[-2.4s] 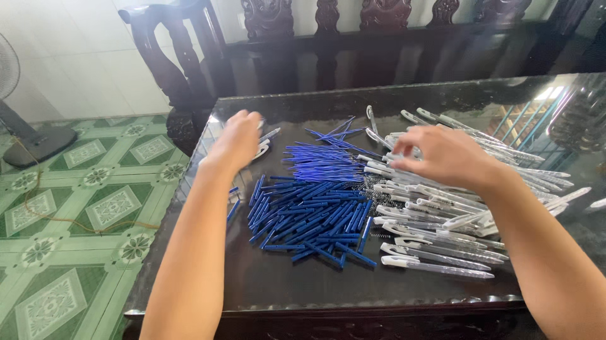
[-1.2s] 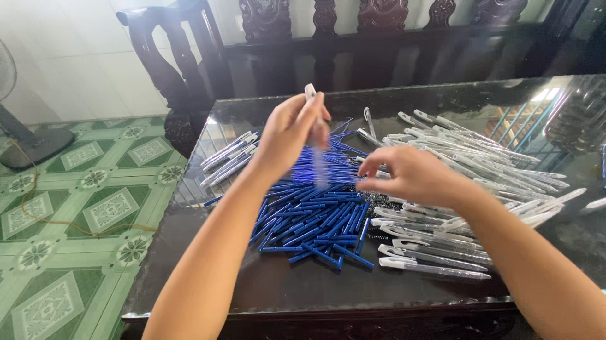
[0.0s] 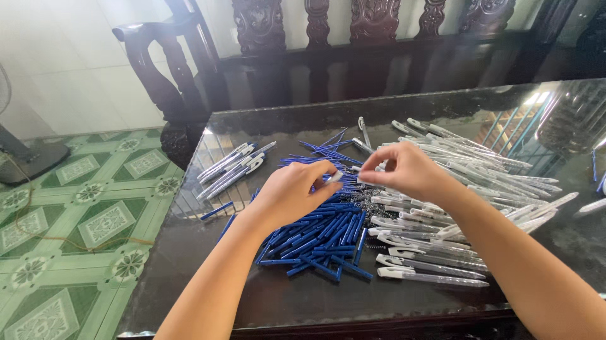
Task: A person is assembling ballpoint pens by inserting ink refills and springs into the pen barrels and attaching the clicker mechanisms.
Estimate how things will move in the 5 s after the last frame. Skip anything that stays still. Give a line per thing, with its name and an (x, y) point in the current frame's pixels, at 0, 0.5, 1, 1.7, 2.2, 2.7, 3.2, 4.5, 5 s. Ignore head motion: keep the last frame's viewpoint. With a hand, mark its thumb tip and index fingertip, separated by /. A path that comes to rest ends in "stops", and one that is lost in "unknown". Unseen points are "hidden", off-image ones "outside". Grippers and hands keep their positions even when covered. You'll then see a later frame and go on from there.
clear pen barrel with white clip: (325, 183) (332, 178) (305, 166) (326, 178) (331, 179) (325, 185) (296, 167) (294, 163) (305, 169)
thin blue ink refill: hidden hidden hidden (373, 116) (382, 137) (371, 146) (319, 115) (324, 130) (340, 151)
dark blue clicker tube: hidden hidden hidden hidden hidden hidden hidden (354, 204) (391, 124)
small metal spring: (357, 176) (346, 163) hidden hidden hidden hidden hidden hidden hidden
left hand: (330, 185)/(334, 176) (342, 180)/(347, 169) (318, 170)/(315, 172) (335, 181)/(337, 179) (341, 184)/(343, 180) (342, 157)/(354, 170) (304, 137)/(314, 145) (313, 138)/(327, 142) (326, 157)/(335, 171)
right hand: (362, 181)/(360, 177) (346, 167)/(345, 157) (338, 195)/(340, 191) (361, 155)/(354, 135) (351, 165)/(350, 158) (344, 176)/(328, 160) (322, 224)/(314, 216) (347, 221)/(351, 217) (391, 125)/(385, 120)

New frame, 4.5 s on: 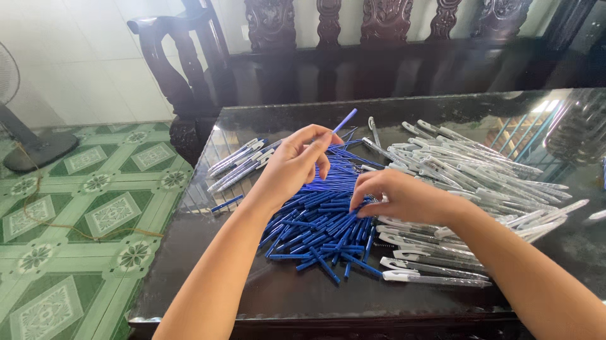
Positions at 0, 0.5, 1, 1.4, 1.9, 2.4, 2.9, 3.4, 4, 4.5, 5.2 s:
clear pen barrel with white clip: (309, 159) (319, 165) (322, 167) (322, 168) (333, 177) (336, 179) (336, 182) (335, 190) (335, 190) (347, 168) (350, 170)
thin blue ink refill: (339, 127) (354, 149) (357, 150) (357, 150) hidden hidden hidden hidden hidden hidden hidden
dark blue clicker tube: (365, 201) (405, 123) (395, 129) (395, 128) (362, 163) (364, 163) (358, 172) (355, 184) hidden hidden hidden
left hand: (329, 134)/(341, 139) (340, 154)/(348, 168) (345, 157)/(352, 167) (344, 158)/(352, 167) (360, 189)/(360, 155) (348, 187)/(364, 148) (348, 189)/(362, 147) (347, 200)/(365, 143) (337, 199)/(365, 148) (340, 175)/(352, 169) (348, 181)/(342, 176)
right hand: (357, 218)/(361, 214) (405, 125)/(399, 120) (396, 129)/(392, 125) (396, 129)/(393, 125) (369, 161)/(353, 159) (369, 177)/(362, 153) (371, 168)/(364, 171) (358, 186)/(355, 186) (359, 187)/(361, 186) (370, 161)/(366, 164) (372, 164)/(372, 173)

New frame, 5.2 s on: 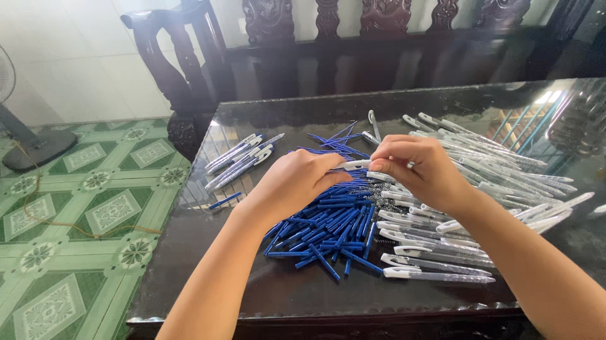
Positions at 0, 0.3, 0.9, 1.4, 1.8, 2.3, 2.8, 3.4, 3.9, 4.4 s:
clear pen barrel with white clip: (348, 166) (287, 124) (247, 143) hidden hidden hidden hidden hidden hidden hidden
clear pen barrel with white clip: hidden hidden hidden (352, 157) (296, 161) (321, 201) (334, 201) (316, 188) (321, 183) (332, 177)
small metal spring: hidden hidden hidden hidden hidden (363, 164) (371, 154) hidden hidden hidden
left hand: (346, 177)/(340, 172) (288, 144)/(291, 135) (252, 152)/(243, 146) (361, 155)/(360, 161) (308, 115)/(319, 140) (352, 185)/(358, 178) (363, 185)/(370, 172) (340, 148)/(348, 156) (337, 144)/(344, 132) (351, 169)/(360, 165)
right hand: (370, 160)/(371, 169) (370, 166)/(376, 162) (396, 184)/(399, 183) (360, 167)/(356, 163) (371, 203)/(379, 200) (371, 158)/(367, 165) (380, 147)/(373, 146) (352, 176)/(351, 171) (359, 185)/(363, 185) (376, 139)/(381, 137)

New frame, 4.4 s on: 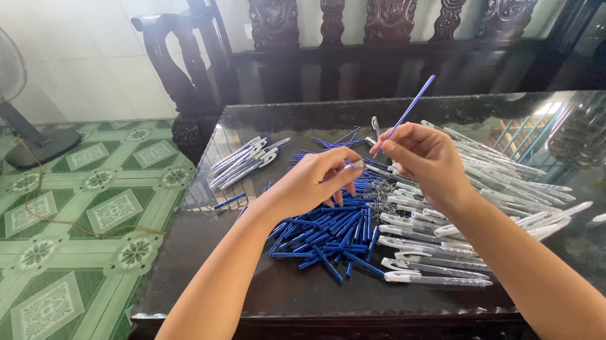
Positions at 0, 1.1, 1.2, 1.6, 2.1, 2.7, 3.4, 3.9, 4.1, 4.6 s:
clear pen barrel with white clip: (336, 179) (314, 165) (311, 162) (307, 159) (319, 163) (334, 169) (333, 167) (343, 177) (345, 177) (350, 180)
thin blue ink refill: (404, 116) (359, 118) (347, 109) (329, 106) (373, 152) (373, 154) (360, 153) hidden hidden hidden
dark blue clicker tube: hidden hidden hidden hidden (412, 121) (403, 130) (387, 140) (364, 167) (362, 171) hidden
left hand: (355, 172)/(364, 168) (339, 136)/(348, 143) (331, 133)/(341, 134) (320, 119)/(330, 138) (353, 162)/(349, 180) (355, 160)/(353, 180) (351, 157)/(353, 174) (359, 191)/(375, 148) (357, 193)/(375, 141) (352, 199)/(378, 134)
right hand: (380, 144)/(385, 142) (346, 195)/(343, 177) (344, 209)/(346, 201) (343, 203)/(349, 204) (415, 123)/(408, 106) (409, 128)/(411, 108) (410, 122)/(386, 131) (370, 169)/(366, 161) (366, 171)/(364, 168) (366, 171)/(379, 182)

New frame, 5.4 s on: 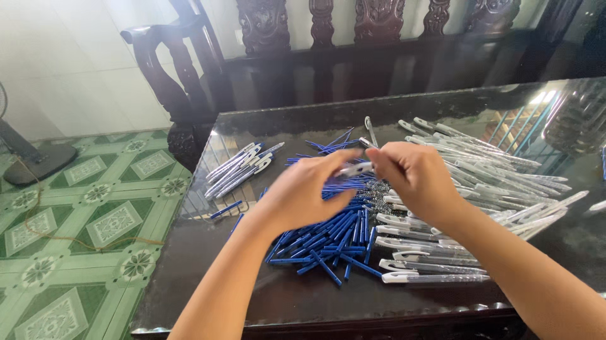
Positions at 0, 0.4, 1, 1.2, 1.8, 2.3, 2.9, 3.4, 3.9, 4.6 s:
clear pen barrel with white clip: (351, 171) (334, 150) (243, 154) (251, 155) hidden hidden hidden hidden hidden hidden
clear pen barrel with white clip: hidden hidden hidden hidden (361, 167) (327, 162) (337, 185) (326, 199) (326, 162) (325, 166)
left hand: (347, 198)/(365, 154) (333, 164)/(334, 169) (247, 166)/(238, 160) (263, 165)/(255, 156) (361, 175)/(373, 151) (338, 161)/(338, 166) (351, 194)/(352, 177) (355, 179)/(363, 173) (338, 159)/(345, 162) (337, 167)/(344, 166)
right hand: (373, 153)/(380, 178) (381, 139)/(388, 155) (402, 176)/(404, 167) (398, 180)/(405, 174) (357, 173)/(355, 164) (364, 208)/(373, 206) (369, 160)/(364, 152) (355, 163)/(347, 156) (350, 188)/(351, 183) (353, 190)/(357, 187)

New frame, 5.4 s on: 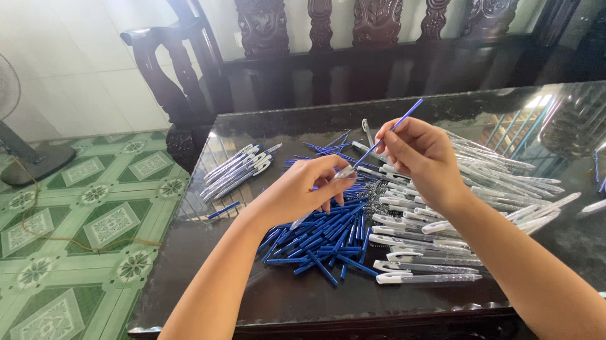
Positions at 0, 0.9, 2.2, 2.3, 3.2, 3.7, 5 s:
clear pen barrel with white clip: (322, 198) (325, 199) (302, 168) (303, 167) (323, 174) (318, 171) hidden
thin blue ink refill: (388, 133) (380, 140) (329, 141) (332, 142) (354, 163) (341, 158) hidden
left hand: (349, 184)/(354, 179) (352, 181)/(362, 176) (326, 145)/(336, 158) (328, 147)/(339, 159) (348, 170)/(352, 180) (342, 166)/(347, 170) (236, 161)/(241, 136)
right hand: (385, 131)/(381, 135) (369, 147)/(365, 147) (351, 225)/(356, 218) (349, 223)/(355, 216) (382, 139)/(373, 134) (389, 131)/(362, 141) (401, 180)/(410, 173)

